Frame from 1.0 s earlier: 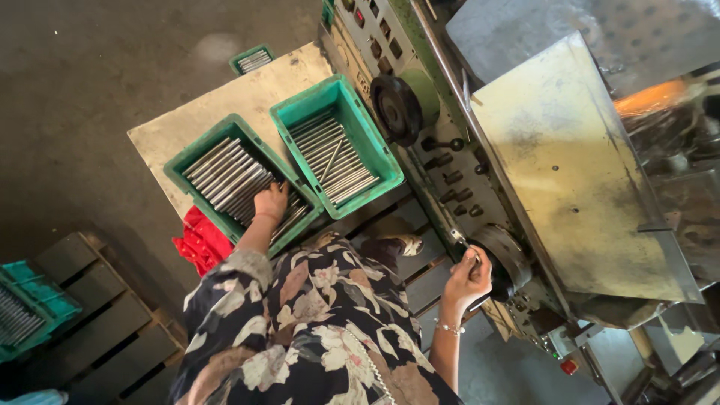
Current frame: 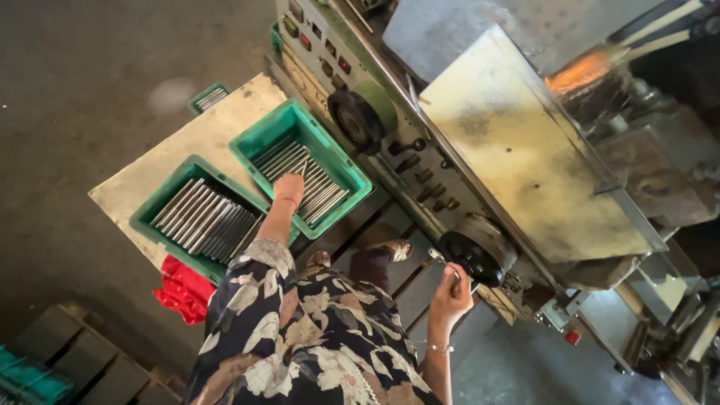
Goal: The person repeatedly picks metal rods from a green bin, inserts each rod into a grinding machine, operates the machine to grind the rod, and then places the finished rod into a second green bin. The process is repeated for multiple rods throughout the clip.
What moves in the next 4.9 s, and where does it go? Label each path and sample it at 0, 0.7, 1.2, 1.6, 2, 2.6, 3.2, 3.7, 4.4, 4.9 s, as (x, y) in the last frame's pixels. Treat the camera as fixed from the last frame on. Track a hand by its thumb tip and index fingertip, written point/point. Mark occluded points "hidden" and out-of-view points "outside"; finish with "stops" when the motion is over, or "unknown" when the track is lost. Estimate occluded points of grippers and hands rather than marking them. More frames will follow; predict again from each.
steel rod: (302, 175) (361, 205) (382, 234) (389, 220) (361, 240) (382, 245) (435, 250) (473, 239) (441, 227) (404, 237)
small metal clamp (lathe dog): (438, 256) (399, 202) (406, 202) (397, 212) (395, 215) (408, 211) (441, 241) (498, 232) (486, 208) (452, 229)
small metal wrench: (454, 283) (425, 225) (422, 219) (414, 218) (410, 232) (429, 232) (460, 270) (406, 282) (490, 241) (460, 258)
left hand: (301, 173)/(301, 178) (371, 200)/(376, 180) (404, 212)/(406, 197) (413, 224)/(406, 207) (410, 223)/(400, 222) (428, 222)/(418, 218) (466, 263)/(456, 250) (516, 247)/(506, 239) (497, 225)/(486, 224) (462, 249)/(454, 246)
right hand: (449, 267)/(451, 265) (418, 214)/(415, 208) (421, 216)/(422, 208) (431, 217)/(412, 238) (404, 237)/(417, 235) (427, 229)/(428, 224) (450, 266)/(453, 265) (397, 285)/(396, 292) (480, 252)/(488, 256) (445, 268)/(461, 275)

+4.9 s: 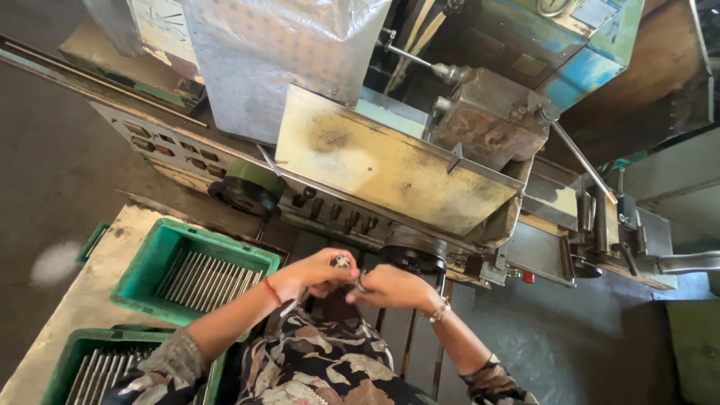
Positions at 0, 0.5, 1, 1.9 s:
steel rod: (304, 292) (343, 270) (416, 170) (407, 90)
small metal clamp (lathe dog): (341, 262) (373, 234) (442, 161) hidden
small metal wrench: (360, 283) (393, 258) (446, 194) hidden
tailstock lever: (583, 161) (583, 161) (583, 161) (568, 164)
left hand: (356, 275)/(351, 275) (387, 242)/(380, 244) (458, 175)/(453, 174) (412, 49)/(402, 48)
right hand: (349, 300)/(371, 296) (391, 277)/(406, 278) (436, 207)/(459, 210) (600, 170)/(596, 198)

